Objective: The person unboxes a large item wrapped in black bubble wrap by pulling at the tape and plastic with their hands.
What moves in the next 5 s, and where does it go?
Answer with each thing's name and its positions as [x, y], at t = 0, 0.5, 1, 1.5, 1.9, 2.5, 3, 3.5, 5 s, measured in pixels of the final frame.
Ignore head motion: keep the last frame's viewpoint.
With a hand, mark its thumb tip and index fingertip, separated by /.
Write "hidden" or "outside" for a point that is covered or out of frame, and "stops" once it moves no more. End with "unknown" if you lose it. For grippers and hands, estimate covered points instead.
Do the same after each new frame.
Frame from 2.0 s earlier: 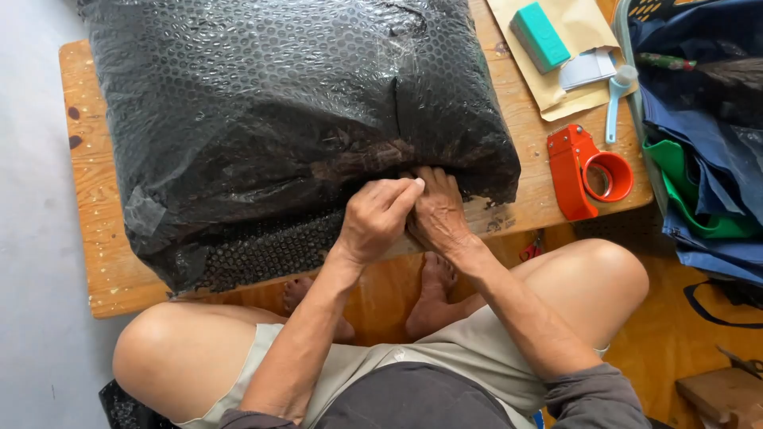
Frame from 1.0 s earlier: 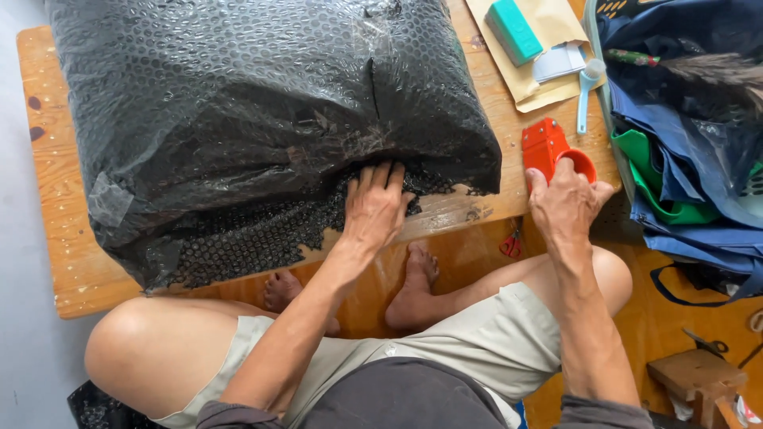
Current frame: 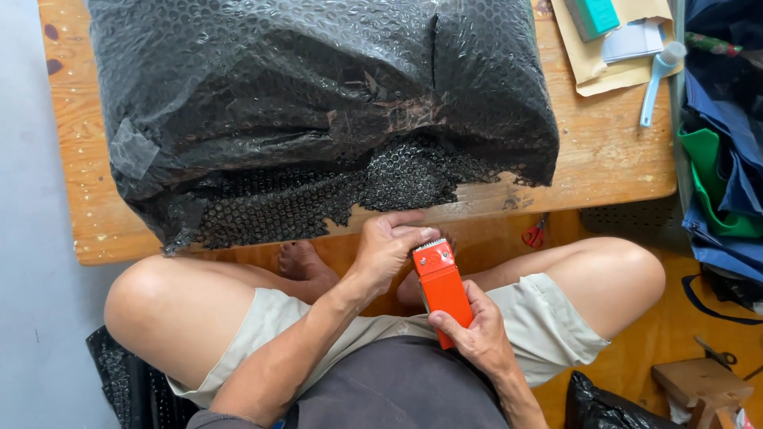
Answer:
large black bubble-wrapped package: [316, 95] [316, 95] [316, 95] [316, 95] [316, 95] [316, 95] [316, 95] [316, 95] [322, 70]
orange tape dispenser: [442, 292] [440, 302] [455, 301] [488, 277] [622, 179] [612, 159] stops
strip of clear tape: hidden [418, 241] [455, 253] [522, 345] [491, 255] [465, 253] [480, 255] [562, 217] hidden
left hand: [425, 235]/[423, 217] [414, 214]/[405, 189] [461, 258]/[466, 227] [527, 397]/[551, 412] [444, 233]/[455, 194] [442, 232]/[444, 190] [480, 267]/[435, 176] [441, 230]/[394, 155] [284, 159]/[288, 160]
right hand: [434, 319]/[442, 300] [428, 324]/[439, 316] [437, 305]/[443, 305] [480, 281]/[482, 274] [590, 188]/[632, 193] [465, 256]/[465, 269] [487, 256]/[484, 268] [569, 197]/[562, 224] [325, 144]/[333, 134]

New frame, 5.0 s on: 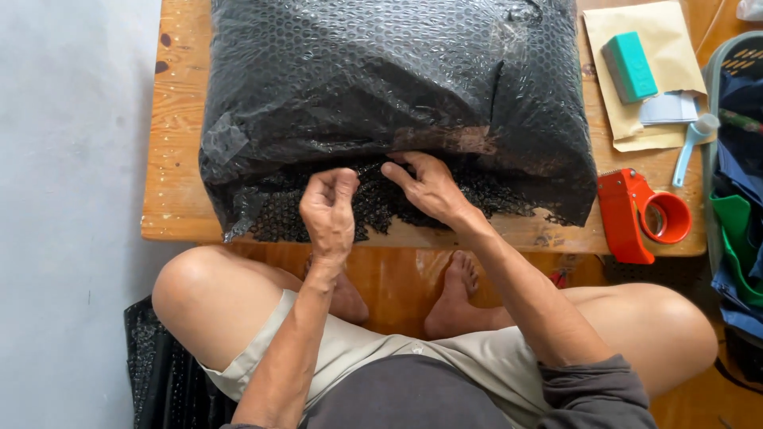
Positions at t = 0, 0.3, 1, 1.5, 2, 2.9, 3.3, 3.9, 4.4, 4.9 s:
large black bubble-wrapped package: [397, 101] [398, 99] [389, 98] [397, 97] [399, 96] [405, 104] [398, 93] [395, 64] [390, 68] [387, 67]
left hand: [348, 173]/[349, 175] [318, 142]/[333, 148] [315, 146]/[328, 141] [319, 143]/[333, 141] [345, 146]/[414, 149] [384, 219]/[380, 165] [371, 149]/[364, 149] [359, 129]/[360, 129] [365, 111]/[357, 118] [379, 140]/[425, 132]
right hand: [385, 164]/[389, 158] [390, 157]/[390, 165] [470, 186]/[481, 164] [421, 213]/[421, 201] [422, 217]/[428, 215] [436, 182]/[443, 192] [444, 140]/[446, 143] [441, 143]/[465, 142] [445, 120]/[487, 81] [446, 118]/[489, 71]

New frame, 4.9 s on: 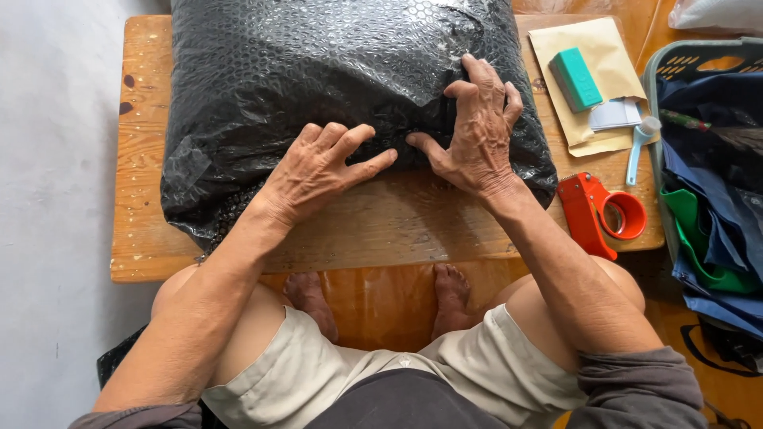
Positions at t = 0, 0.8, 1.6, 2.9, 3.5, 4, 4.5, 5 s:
large black bubble-wrapped package: [352, 93] [341, 122] [347, 106] [337, 104] [334, 101] [336, 96] [341, 89] [343, 90]
strip of clear tape: hidden [568, 250] [559, 270] [398, 160] [390, 164] [399, 166] [404, 131] [393, 128]
left hand: [350, 161]/[393, 151] [370, 150]/[388, 141] [376, 151]/[386, 144] [371, 154]/[384, 144] [392, 167]/[387, 149] [390, 165]/[385, 159] [389, 142]/[376, 148] [387, 137]/[371, 70]
right hand: [412, 136]/[447, 92] [575, 250]/[574, 250] [572, 275]/[574, 281] [396, 157]/[405, 151] [387, 161]/[397, 154] [400, 168]/[432, 118] [405, 142]/[422, 145] [401, 131]/[435, 104]

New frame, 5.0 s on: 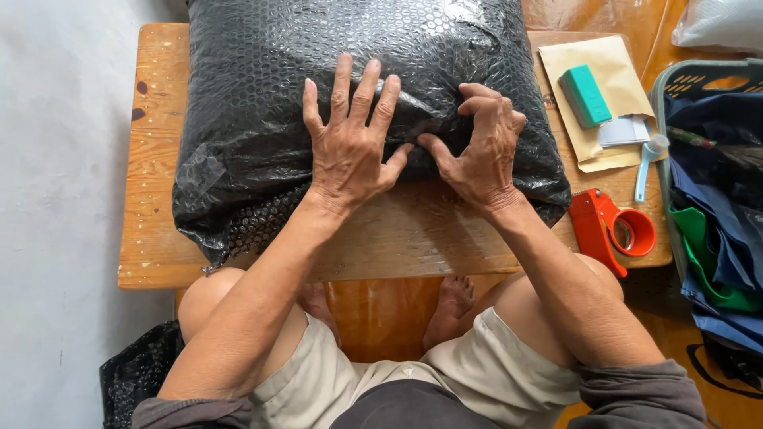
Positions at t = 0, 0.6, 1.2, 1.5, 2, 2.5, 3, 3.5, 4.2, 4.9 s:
large black bubble-wrapped package: [367, 95] [369, 95] [363, 99] [360, 98] [363, 99] [362, 92] [365, 91] [365, 93] [378, 105] [375, 129]
orange tape dispenser: [609, 230] [609, 230] [609, 230] [609, 230] [609, 230] [609, 230] [609, 230] [609, 230] [606, 226] [508, 313]
strip of clear tape: [415, 133] [419, 119] [411, 126] [408, 135] [413, 133] [413, 133] [414, 130] [424, 153] stops
left hand: [407, 142]/[396, 76] [412, 103]/[382, 77] [405, 103]/[379, 78] [410, 102]/[377, 73] [410, 106]/[379, 78] [401, 110]/[377, 84] [410, 118]/[376, 81] [398, 135]/[380, 81] [322, 188]/[329, 145] [419, 261]/[444, 268]
right hand: [422, 137]/[459, 111] [425, 113]/[448, 107] [406, 118]/[447, 101] [397, 158]/[440, 97] [436, 171]/[443, 104] [449, 116]/[445, 116] [415, 122]/[443, 109] [452, 140]/[445, 112] [593, 222]/[625, 226] [515, 331]/[508, 307]

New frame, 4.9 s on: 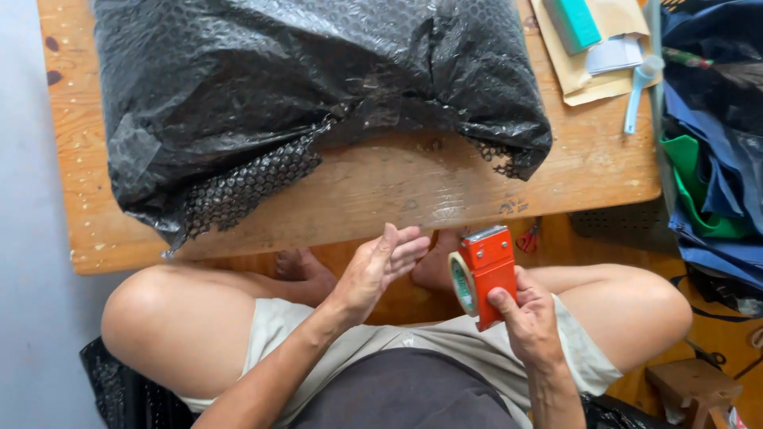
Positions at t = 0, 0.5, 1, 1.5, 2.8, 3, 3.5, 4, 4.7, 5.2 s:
orange tape dispenser: [488, 275] [423, 286] [417, 289] [418, 295] [418, 300] [416, 294] [435, 279] [598, 155] [587, 173] [587, 173]
strip of clear tape: hidden hidden hidden [395, 257] [394, 251] [395, 248] [481, 336] [431, 238] [399, 254] [426, 219]
left hand: [386, 228]/[419, 233] [371, 234]/[399, 237] [391, 250]/[398, 246] [392, 254]/[390, 237] [384, 246]/[376, 224] [388, 247]/[379, 223] [491, 371]/[501, 373] [386, 243]/[399, 205] [400, 296]/[387, 224] [355, 221]/[276, 178]
right hand: [494, 294]/[488, 268] [429, 300]/[424, 288] [408, 330]/[419, 300] [409, 331]/[421, 311] [411, 335]/[415, 316] [409, 329]/[416, 312] [423, 308]/[423, 293] [572, 172]/[608, 167] [427, 237]/[428, 234] [461, 222]/[473, 219]

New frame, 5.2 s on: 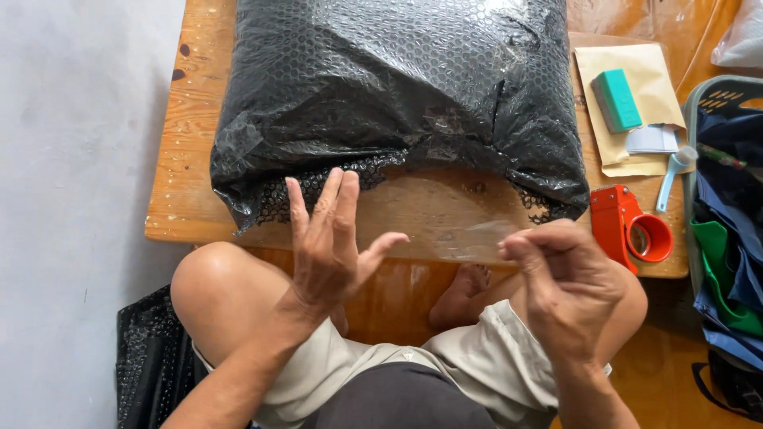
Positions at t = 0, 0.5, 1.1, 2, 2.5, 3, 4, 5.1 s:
large black bubble-wrapped package: [402, 86] [392, 80] [382, 69] [384, 67] [386, 68] [388, 68] [389, 67] [393, 73]
strip of clear tape: [479, 241] [440, 164] [391, 136] [390, 111] [387, 115] [385, 118] [384, 121] [393, 126]
left hand: [404, 235]/[352, 183] [346, 134]/[358, 118] [360, 115]/[362, 115] [352, 111]/[352, 110] [354, 110]/[352, 111] [355, 108]/[354, 111] [357, 114]/[353, 115] [382, 117]/[346, 108]
right hand: [511, 248]/[525, 246] [452, 174]/[458, 165] [398, 139]/[409, 130] [369, 115]/[420, 57] [403, 89]/[422, 63] [402, 120]/[423, 66] [399, 133]/[418, 68] [404, 117]/[425, 73]

